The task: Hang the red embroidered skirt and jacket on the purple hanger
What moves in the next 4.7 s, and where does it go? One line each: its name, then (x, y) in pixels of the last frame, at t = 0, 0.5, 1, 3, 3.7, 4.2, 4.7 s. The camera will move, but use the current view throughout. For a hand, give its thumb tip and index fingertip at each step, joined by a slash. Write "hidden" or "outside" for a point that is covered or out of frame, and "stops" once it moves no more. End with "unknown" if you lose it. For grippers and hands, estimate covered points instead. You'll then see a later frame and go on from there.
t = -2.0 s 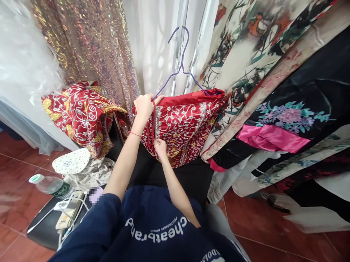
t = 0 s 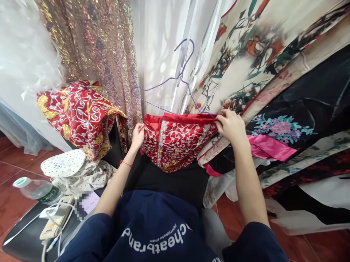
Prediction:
red embroidered skirt: (176, 140) (179, 151) (180, 157) (77, 74) (71, 134) (56, 137) (13, 114)
left hand: (144, 123)/(144, 128) (139, 144)/(148, 142) (164, 152)/(159, 147) outside (40, 145)/(39, 145) outside unknown
right hand: (217, 121)/(216, 120) (217, 138)/(219, 139) (213, 154)/(212, 155) (121, 76)/(111, 49) (84, 141)/(62, 123) (73, 146)/(53, 132) (14, 113)/(12, 105)

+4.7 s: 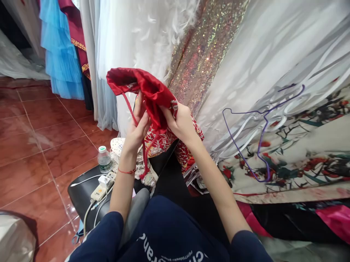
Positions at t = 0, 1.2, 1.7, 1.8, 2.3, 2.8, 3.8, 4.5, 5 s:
red embroidered skirt: (156, 106) (230, 164) (237, 164) (238, 163) (246, 158) (244, 154) (235, 155) (232, 161) (236, 152)
purple wire hanger: (261, 122) (261, 122) (261, 122) (261, 122) (261, 122) (261, 122) (264, 113) (265, 114) (270, 113)
right hand: (161, 106)/(155, 99) (249, 180)/(238, 178) (265, 194)/(267, 203) (264, 192)/(263, 197) (304, 181)/(297, 179) (296, 157)/(291, 155) (274, 147)/(271, 151) (277, 148)/(273, 151) (287, 148)/(284, 144)

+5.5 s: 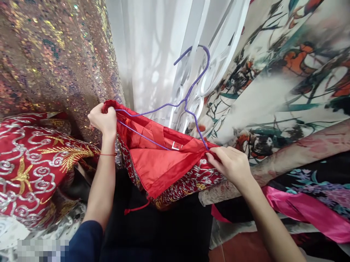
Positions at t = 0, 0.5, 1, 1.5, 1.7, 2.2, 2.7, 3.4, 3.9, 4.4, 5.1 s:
red embroidered skirt: (167, 164) (170, 170) (188, 164) (172, 160) (182, 160) (174, 156) (172, 159) (167, 160) (169, 162) (161, 163) (165, 157)
purple wire hanger: (182, 108) (188, 110) (197, 106) (189, 107) (191, 107) (193, 104) (187, 108) stops
left hand: (108, 107)/(107, 115) (117, 129)/(119, 122) (160, 135)/(156, 128) (113, 135)/(103, 124) (132, 134)/(124, 128) (156, 151)/(153, 140) (92, 126)/(78, 114) (137, 131)/(138, 122) (138, 120)/(139, 124) (135, 117)/(142, 118) (129, 113)/(127, 108)
right hand: (208, 151)/(210, 156) (219, 158)/(218, 157) (244, 144)/(239, 143) (243, 134)/(237, 136) (259, 122)/(249, 129) (225, 132)/(215, 136) (252, 132)/(251, 152) (202, 155)/(201, 143) (184, 148)/(180, 153) (148, 124)/(147, 127) (144, 121)/(145, 122)

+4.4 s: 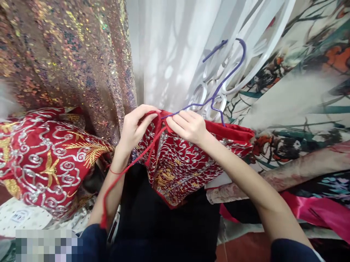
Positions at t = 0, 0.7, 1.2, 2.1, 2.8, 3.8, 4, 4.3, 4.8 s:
red embroidered skirt: (180, 160) (183, 154) (182, 157) (193, 154) (193, 156) (184, 154) (187, 155) stops
left hand: (156, 113)/(161, 114) (147, 109)/(144, 104) (146, 119)/(140, 128) (148, 122)/(139, 131) (147, 155)/(143, 152) unknown
right hand: (166, 120)/(164, 123) (164, 117)/(162, 118) (154, 66)/(157, 84) (155, 161)/(157, 163) (157, 163)/(156, 169) (157, 151)/(154, 153) (159, 149)/(156, 151) (155, 146)/(152, 147) (239, 154)/(249, 139)

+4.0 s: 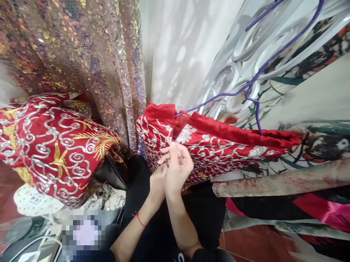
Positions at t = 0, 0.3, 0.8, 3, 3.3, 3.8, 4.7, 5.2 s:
red embroidered skirt: (200, 149) (202, 148) (203, 149) (210, 150) (204, 145) (199, 146) (195, 150) (193, 153)
left hand: (165, 172)/(171, 175) (164, 162)/(165, 164) (147, 98)/(145, 112) (145, 98)/(144, 106) (151, 90)/(147, 104) (161, 116)/(150, 113) (158, 127)/(157, 126) (160, 127)/(159, 125)
right hand: (172, 143)/(167, 144) (169, 139)/(165, 140) (261, 151)/(276, 134) (286, 137)/(277, 138) (278, 128)/(267, 123) (250, 129)/(254, 126) (162, 116)/(162, 117) (163, 113)/(162, 116)

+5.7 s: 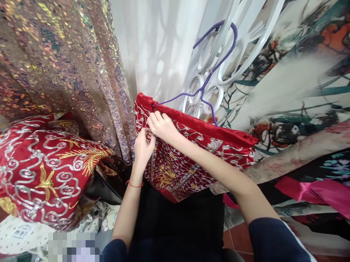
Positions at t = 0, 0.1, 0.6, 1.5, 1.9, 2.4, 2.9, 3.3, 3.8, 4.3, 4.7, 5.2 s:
red embroidered skirt: (183, 153) (183, 153) (183, 153) (182, 156) (183, 156) (185, 155) (187, 148) stops
left hand: (153, 135)/(152, 133) (153, 135)/(152, 134) (151, 135)/(151, 134) (148, 133)/(146, 134) (150, 139)/(150, 144) (151, 145)/(151, 154) unknown
right hand: (152, 121)/(152, 123) (151, 121)/(151, 122) (147, 123)/(147, 121) (143, 138)/(142, 137) (149, 131)/(144, 131) (142, 112)/(137, 105) (149, 165)/(144, 160) (165, 178)/(162, 172) (168, 169)/(165, 163) (152, 172)/(149, 170) (154, 173)/(151, 176) (160, 167)/(157, 169)

